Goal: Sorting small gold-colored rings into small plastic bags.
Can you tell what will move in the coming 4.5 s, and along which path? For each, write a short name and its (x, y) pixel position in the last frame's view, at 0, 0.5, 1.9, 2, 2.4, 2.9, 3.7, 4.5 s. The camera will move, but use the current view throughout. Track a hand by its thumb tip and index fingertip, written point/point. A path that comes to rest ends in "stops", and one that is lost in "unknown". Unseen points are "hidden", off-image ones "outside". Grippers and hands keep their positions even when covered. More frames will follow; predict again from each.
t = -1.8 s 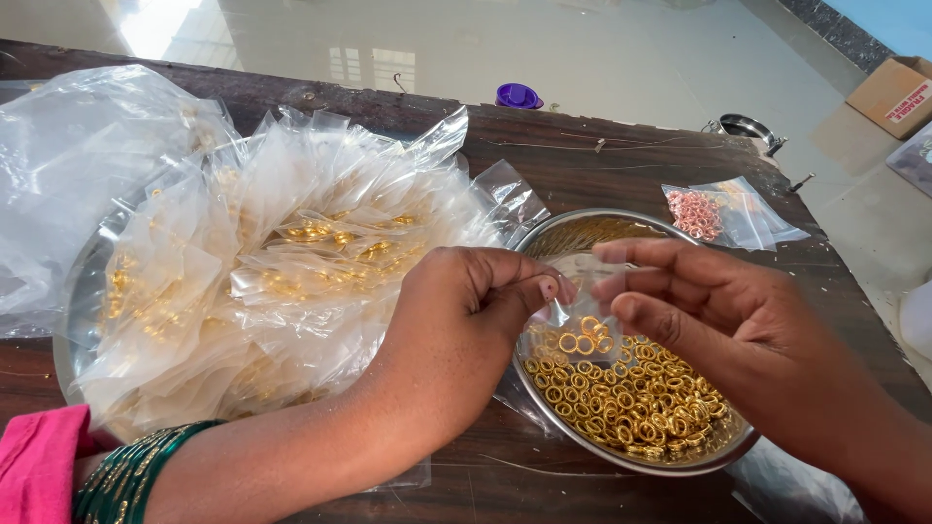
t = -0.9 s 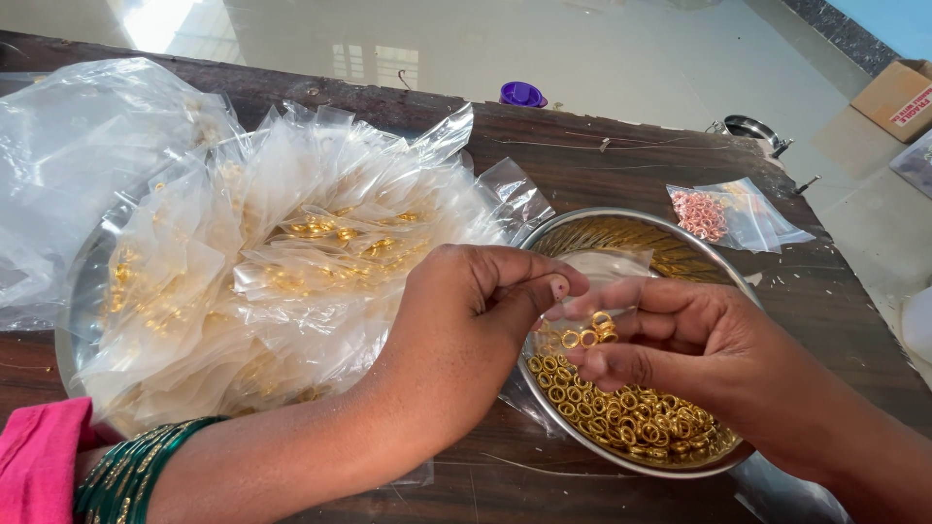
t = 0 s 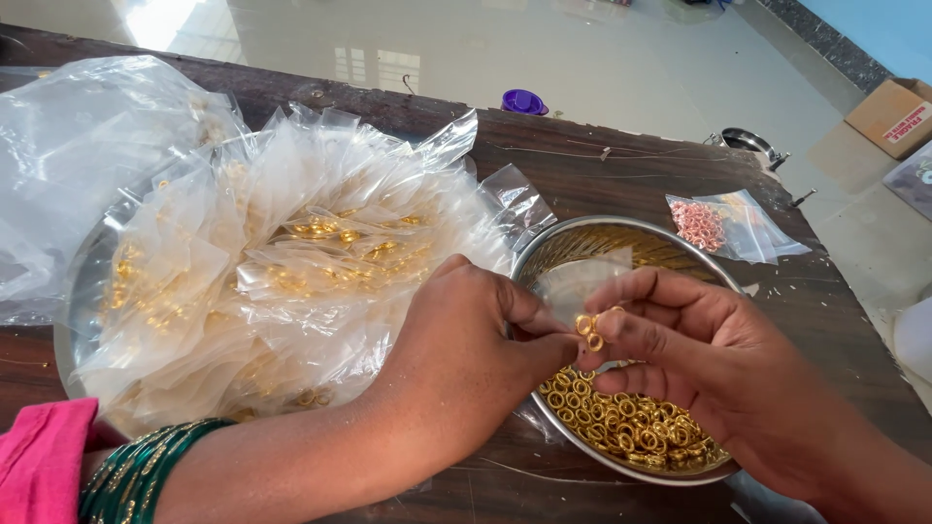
small clear plastic bag with gold rings: (585, 303) (596, 306) (625, 280) (620, 289) (608, 280) (616, 299) (593, 299) (604, 299)
left hand: (569, 344)/(551, 350) (563, 340)/(550, 322) (589, 358)/(567, 312) (582, 351)/(564, 323) (572, 298)/(539, 343) (601, 335)/(596, 327) (553, 328)/(540, 327) (566, 335)/(569, 307)
right hand: (627, 316)/(593, 310) (649, 320)/(622, 299) (670, 302)/(632, 297) (657, 312)/(619, 307) (664, 286)/(611, 296) (622, 364)/(605, 359) (647, 342)/(642, 323) (665, 315)/(646, 285)

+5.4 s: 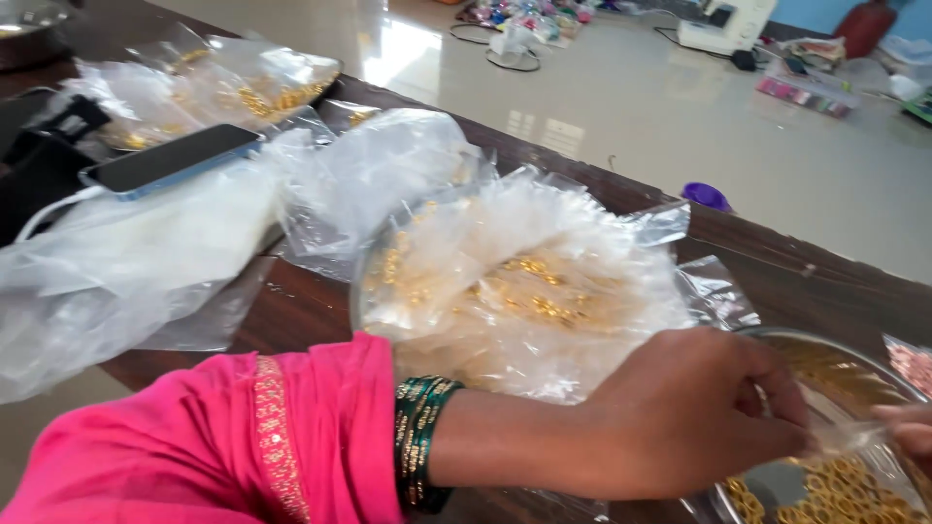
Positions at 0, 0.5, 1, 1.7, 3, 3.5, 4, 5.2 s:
small clear plastic bag with gold rings: (848, 437) (463, 86) hidden hidden hidden hidden hidden hidden
small clear plastic bag: hidden hidden hidden hidden outside outside (857, 369) (844, 400)
left hand: (809, 441)/(772, 421) (444, 119)/(431, 109) (465, 247)/(419, 276) outside/(853, 522) (829, 486)/(828, 479) (897, 519)/(879, 456) (831, 368)/(827, 371) (809, 407)/(787, 403)

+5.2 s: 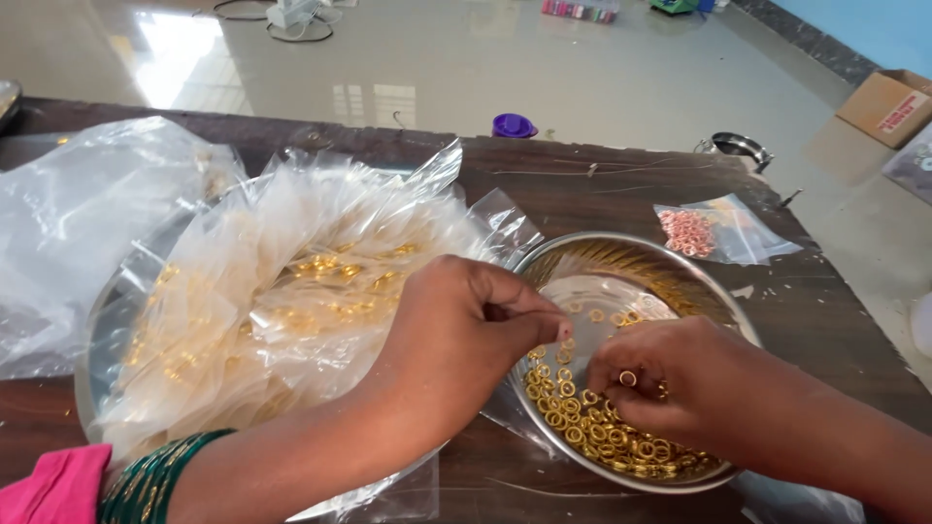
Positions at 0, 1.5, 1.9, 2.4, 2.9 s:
small clear plastic bag: (582, 306) (588, 318) (588, 316) (581, 308) (564, 326)
pinch of small gold rings: (631, 380) hidden hidden (581, 337) hidden
left hand: (559, 324)/(547, 325) (577, 356)/(529, 358) (578, 355)/(534, 358) (552, 315)/(554, 320) (579, 345)/(568, 316)
right hand: (622, 413)/(606, 395) (661, 304)/(656, 232) (651, 312)/(626, 254) (668, 266)/(645, 239) (618, 333)/(598, 308)

